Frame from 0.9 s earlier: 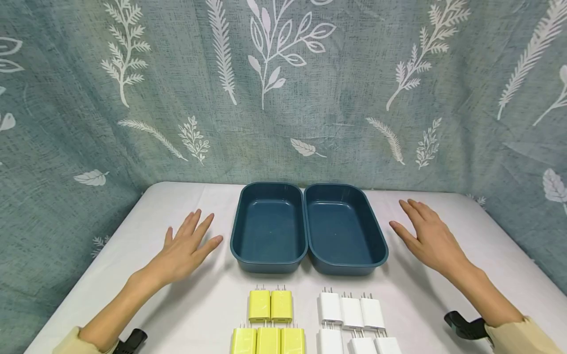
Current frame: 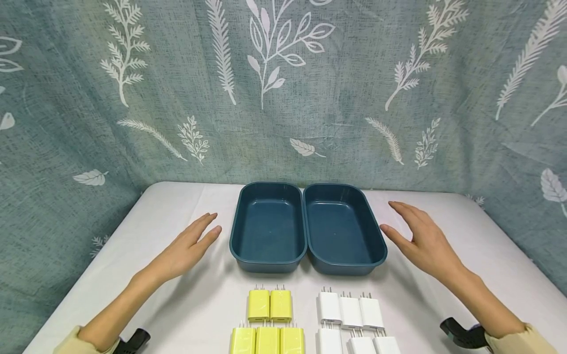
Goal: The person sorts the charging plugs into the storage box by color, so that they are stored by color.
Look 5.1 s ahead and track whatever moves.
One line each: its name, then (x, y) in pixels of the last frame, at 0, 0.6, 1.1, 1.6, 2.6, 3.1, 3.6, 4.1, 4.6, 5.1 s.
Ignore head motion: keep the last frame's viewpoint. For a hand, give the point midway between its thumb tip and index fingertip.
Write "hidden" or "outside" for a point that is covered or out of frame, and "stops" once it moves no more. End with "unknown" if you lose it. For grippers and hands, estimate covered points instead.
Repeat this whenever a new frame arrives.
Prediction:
left hand: (227, 219) (228, 218) (230, 218) (234, 219) (242, 228) (243, 233) (242, 237) stops
right hand: (389, 214) (379, 220) (368, 229) (355, 242) (319, 279) (306, 296) (295, 303) (293, 304) (293, 296) (292, 297)

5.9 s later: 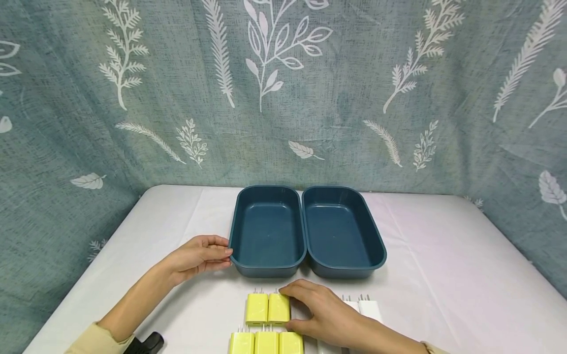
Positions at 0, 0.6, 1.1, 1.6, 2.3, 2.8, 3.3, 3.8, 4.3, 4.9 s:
yellow charging plug: (279, 309) (281, 306) (284, 301) (285, 291) (277, 265) (277, 257) (272, 233) (260, 233) (254, 239) (248, 245)
right hand: (288, 302) (291, 300) (295, 295) (294, 287) (286, 262) (287, 254) (283, 232) (271, 230) (265, 236) (258, 242)

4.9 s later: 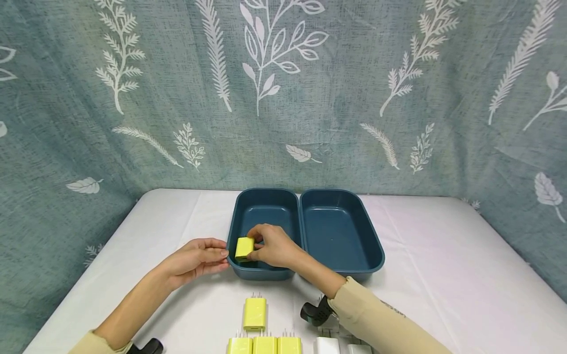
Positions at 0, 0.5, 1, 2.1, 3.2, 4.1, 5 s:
right hand: (256, 246) (253, 247) (255, 242) (263, 275) (260, 310) (258, 313) (260, 302)

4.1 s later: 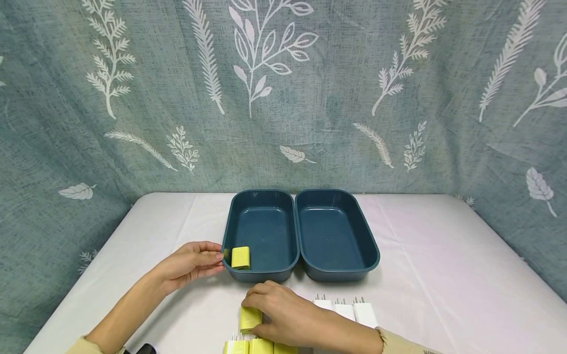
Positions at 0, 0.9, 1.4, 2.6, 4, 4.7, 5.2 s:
yellow charging plug: (251, 318) (251, 306) (252, 292) (261, 248) (259, 255) (263, 257) (263, 257)
right hand: (254, 315) (255, 304) (259, 289) (267, 245) (262, 250) (261, 248) (261, 265)

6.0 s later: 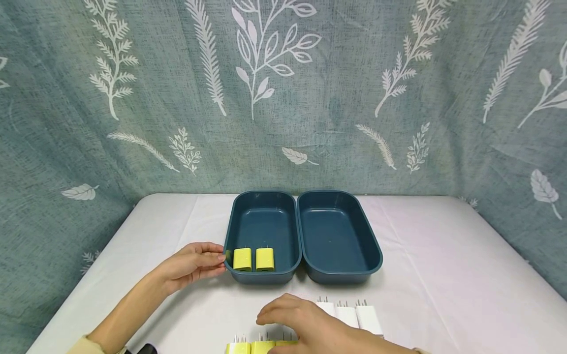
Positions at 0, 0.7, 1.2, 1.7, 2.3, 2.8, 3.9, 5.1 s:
yellow charging plug: (286, 344) (286, 344) (286, 344) (282, 351) (285, 350) (288, 342) (292, 255) (285, 246)
right hand: (269, 330) outside outside (287, 351) (290, 347) (292, 336) (297, 253) (289, 243)

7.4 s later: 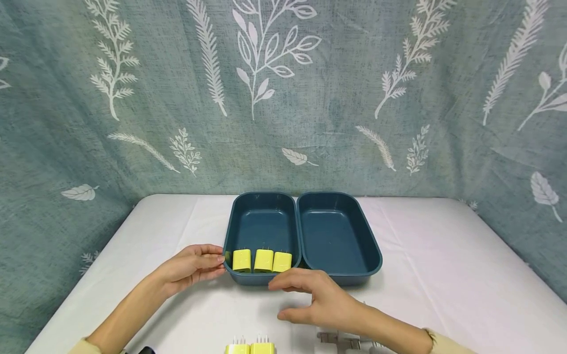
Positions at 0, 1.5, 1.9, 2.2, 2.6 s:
right hand: (281, 297) outside outside (261, 352) (263, 342)

